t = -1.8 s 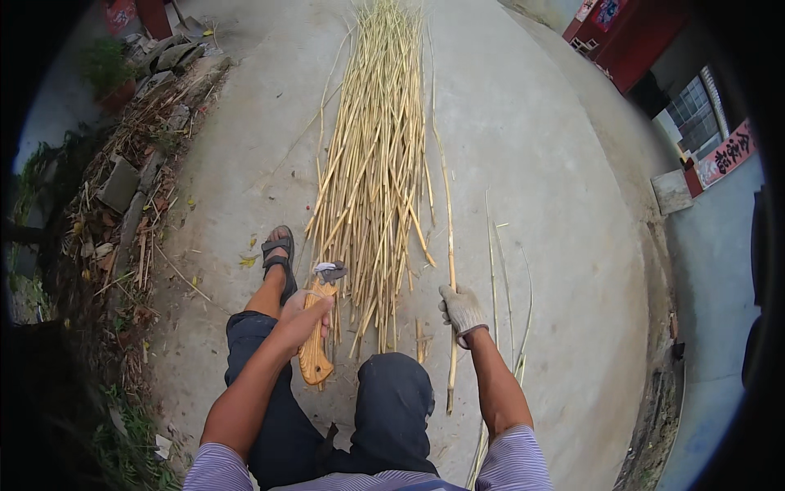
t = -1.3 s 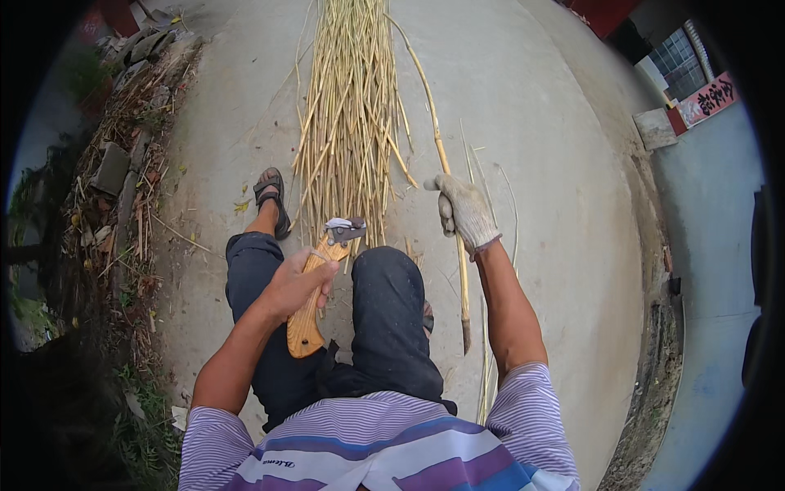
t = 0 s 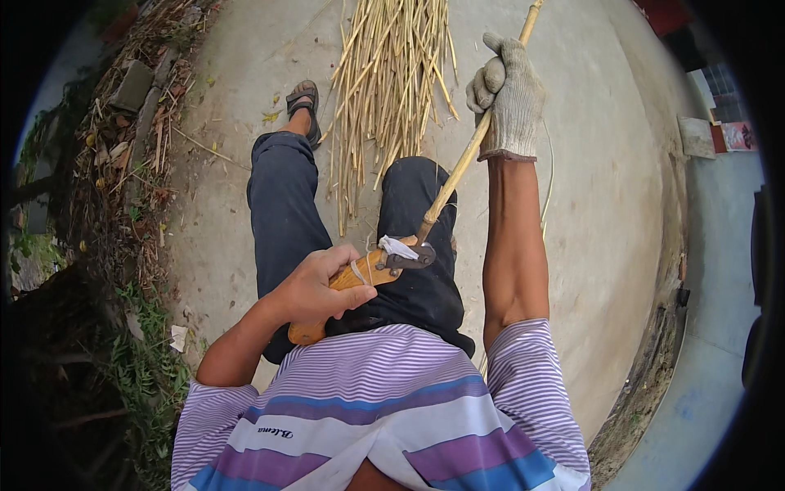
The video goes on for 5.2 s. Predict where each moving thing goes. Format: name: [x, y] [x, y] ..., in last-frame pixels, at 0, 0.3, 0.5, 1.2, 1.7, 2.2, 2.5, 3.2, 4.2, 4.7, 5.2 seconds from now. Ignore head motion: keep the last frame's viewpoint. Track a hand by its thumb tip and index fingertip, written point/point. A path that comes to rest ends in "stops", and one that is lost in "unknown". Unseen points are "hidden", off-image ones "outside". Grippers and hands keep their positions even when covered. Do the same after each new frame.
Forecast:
wooden-handled stripping knife: [359, 277] [364, 261] [371, 252] [344, 118] [379, 137] [288, 103] [357, 137] [303, 110] [357, 84] [433, 169] [457, 166]
thick yellow rattan cane: [485, 123] [468, 135] [464, 127] [394, 119] [409, 105] [383, 175] [417, 157] [390, 196] [425, 200] [475, 207] [493, 200]
left hand: [373, 291]/[360, 276] [381, 275]/[367, 260] [388, 266]/[372, 248] [362, 93]/[357, 100] [394, 115]/[388, 122] [298, 80]/[296, 86] [375, 114]/[369, 120] [323, 93]/[317, 103] [376, 70]/[371, 74] [456, 152]/[448, 155] [480, 152]/[471, 153]
right hand: [513, 44]/[486, 44] [477, 95]/[447, 98] [478, 93]/[456, 89] [429, 284]/[426, 279] [442, 175]/[439, 187] [488, 371]/[485, 367] [432, 215]/[428, 224] [480, 339]/[483, 335] [485, 391]/[482, 384] [482, 294]/[469, 297] [496, 284]/[483, 282]

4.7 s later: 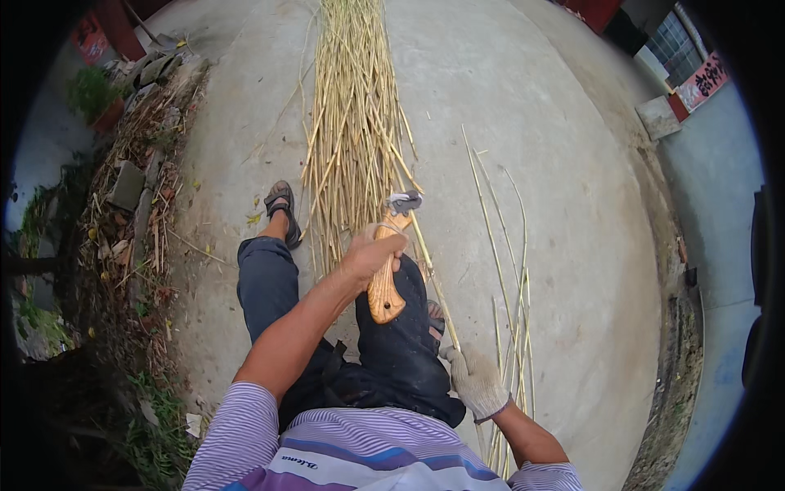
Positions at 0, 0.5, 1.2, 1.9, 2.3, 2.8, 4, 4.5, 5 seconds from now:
wooden-handled stripping knife: [388, 255] [408, 248] [269, 153] [248, 183] [313, 221] [320, 236] [307, 218] stops
thick yellow rattan cane: [434, 280] [450, 269] [387, 289] [510, 301] [506, 352] [508, 358] hidden hidden hidden
long thin rattan cane: hidden hidden hidden hidden hidden hidden hidden [444, 170] [501, 108]
left hand: [404, 236]/[399, 240] [426, 230]/[419, 233] [278, 134]/[276, 135] [258, 165]/[256, 168] [327, 201]/[323, 207] [337, 217]/[333, 224] [315, 197]/[314, 207] [312, 193]/[311, 201] [309, 202]/[309, 211]
right hand: [454, 356]/[446, 360] [467, 344]/[457, 345] [485, 435]/[483, 436] [530, 388]/[534, 390] [507, 377]/[507, 377] [502, 387]/[501, 388] [356, 239]/[359, 242] [448, 228]/[445, 233] [530, 273]/[516, 278]

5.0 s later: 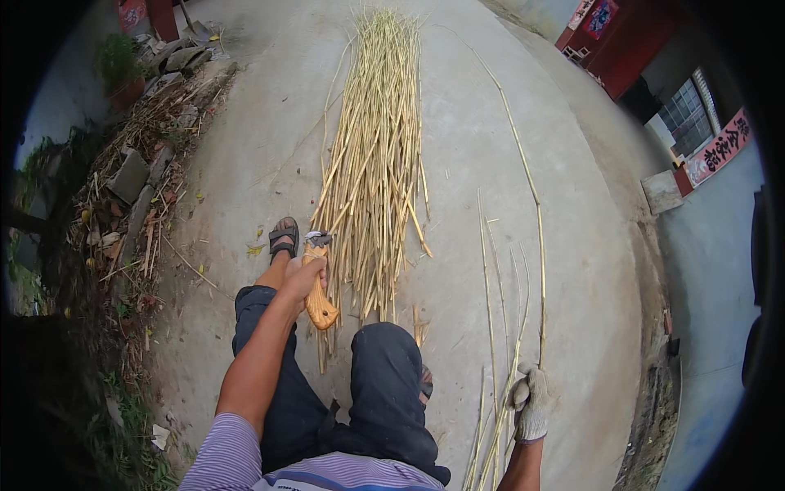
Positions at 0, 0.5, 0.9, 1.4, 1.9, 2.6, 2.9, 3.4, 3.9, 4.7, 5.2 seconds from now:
wooden-handled stripping knife: [316, 279] [317, 351] [332, 437] [333, 427] [326, 421] [326, 411] [335, 390] [363, 388] [353, 279] [337, 286] [395, 330]
long thin rattan cane: [537, 203] [479, 264] [439, 261] [427, 266] [421, 289] [408, 281] [406, 292] [399, 319] [402, 320] [396, 329] [442, 347]
left hand: [324, 259]/[322, 268] [338, 334]/[329, 336] [350, 446]/[341, 431] [346, 437]/[334, 420] [339, 427]/[327, 412] [338, 422]/[323, 403] [352, 398]/[340, 386] [383, 374]/[374, 372] [363, 258]/[360, 265] [357, 265]/[354, 271] [418, 311]/[410, 315]
right hand: [533, 368]/[518, 369] [461, 334]/[447, 336] [424, 276]/[414, 276] [415, 274]/[404, 272] [398, 303]/[397, 307] [402, 282]/[388, 277] [406, 333]/[400, 323] [388, 383]/[392, 383] [446, 460]/[450, 451] [438, 428]/[433, 422] [448, 399]/[434, 399]

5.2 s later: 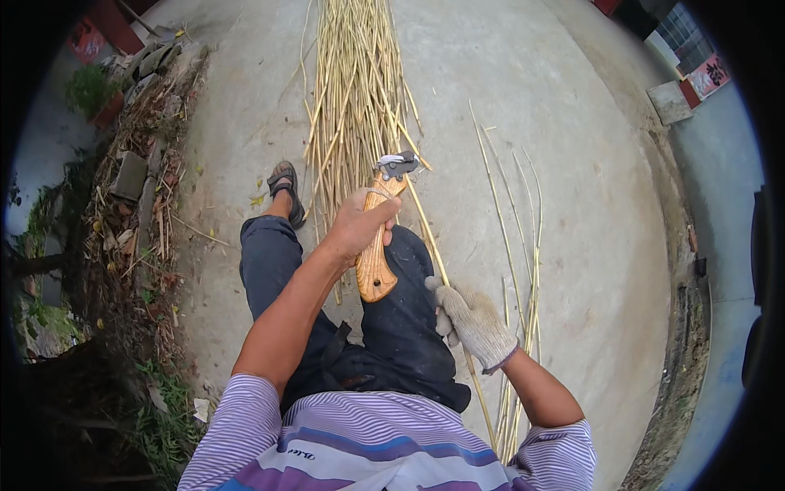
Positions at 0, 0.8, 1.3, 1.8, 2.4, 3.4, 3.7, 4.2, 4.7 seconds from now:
wooden-handled stripping knife: [378, 225] [339, 188] [373, 222] [384, 254] [271, 171] [379, 260] [297, 183] [351, 207] [226, 155]
long thin rattan cane: [430, 237] [409, 248] [420, 234] [422, 234] [360, 237] [425, 240] [368, 238] [413, 240] [363, 261]
left hand: [397, 200]/[391, 207] [356, 165]/[353, 172] [390, 197]/[385, 202] [398, 228]/[390, 231] [277, 147]/[276, 154] [400, 241]/[391, 244] [308, 158]/[306, 165] [364, 180]/[360, 188] [230, 134]/[229, 137]
right hand: [445, 293]/[434, 298] [475, 378]/[471, 375] [426, 253]/[425, 246] [419, 253]/[419, 255] [475, 401]/[472, 394] [423, 262]/[433, 266] [435, 347]/[444, 345] [451, 340]/[447, 333] [490, 410]/[490, 405]

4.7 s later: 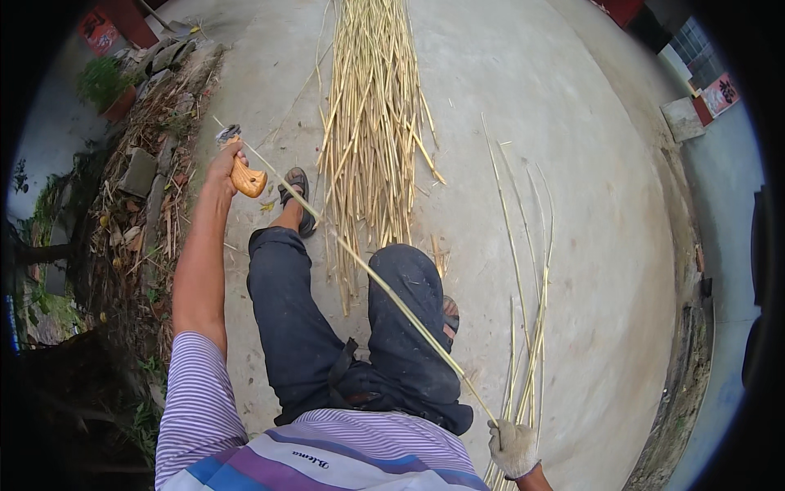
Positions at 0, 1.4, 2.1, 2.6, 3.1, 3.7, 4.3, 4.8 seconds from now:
wooden-handled stripping knife: [238, 161] [315, 209] [324, 218] [328, 208] [328, 208] [331, 210] [330, 208] [324, 212]
long thin rattan cane: [374, 277] [557, 396] [456, 336] stops
slender pale rattan cane: hidden hidden hidden hidden [412, 174] [428, 156] [461, 168] [584, 237]
left hand: [243, 139]/[241, 142] [331, 188]/[327, 196] [337, 195]/[334, 203] [338, 185]/[336, 198] [339, 186]/[336, 197] [339, 186]/[338, 195] [336, 185]/[336, 193] [332, 191]/[332, 198]
right hand: [492, 431]/[493, 426] [502, 423]/[502, 422] [503, 321]/[505, 323] [404, 234]/[412, 234] [417, 211]/[420, 211] [443, 213]/[448, 203] [492, 232]/[496, 229] [606, 356]/[609, 349]

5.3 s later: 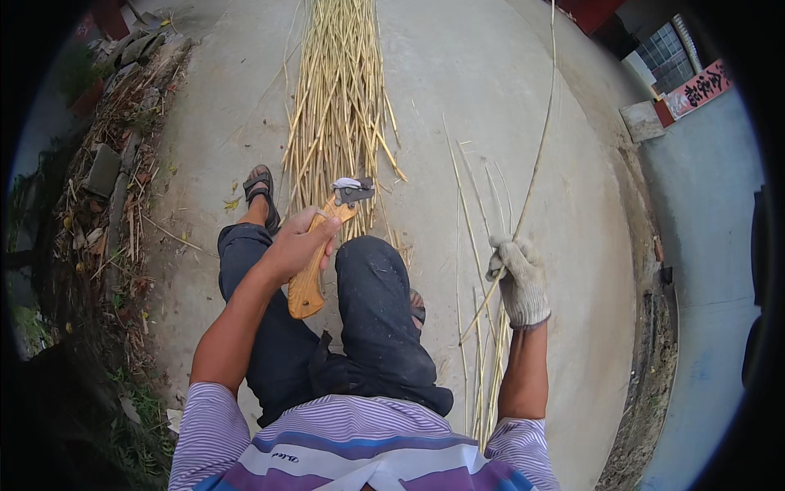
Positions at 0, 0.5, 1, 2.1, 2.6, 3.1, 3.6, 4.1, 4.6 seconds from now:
wooden-handled stripping knife: [319, 245] [345, 337] [340, 330] [355, 307] [305, 250] [328, 262] [196, 192] [235, 201] [269, 229]
slender pale rattan cane: [531, 184] [484, 171] [468, 198] [414, 208] [330, 224] [353, 239] [312, 265] [327, 239] [333, 236]
left hand: [338, 219]/[332, 233] [362, 340]/[349, 337] [357, 337]/[343, 329] [374, 304]/[362, 301] [315, 218]/[318, 232] [336, 231]/[336, 241] [194, 168]/[197, 172] [233, 172]/[236, 182] [273, 197]/[277, 211]
right hand: [507, 247]/[496, 244] [467, 179]/[454, 177] [445, 208]/[436, 209] [399, 292]/[394, 284] [378, 346]/[376, 333] [372, 295]/[367, 287] [446, 395]/[445, 387] [438, 354]/[429, 351] [420, 337]/[411, 343]

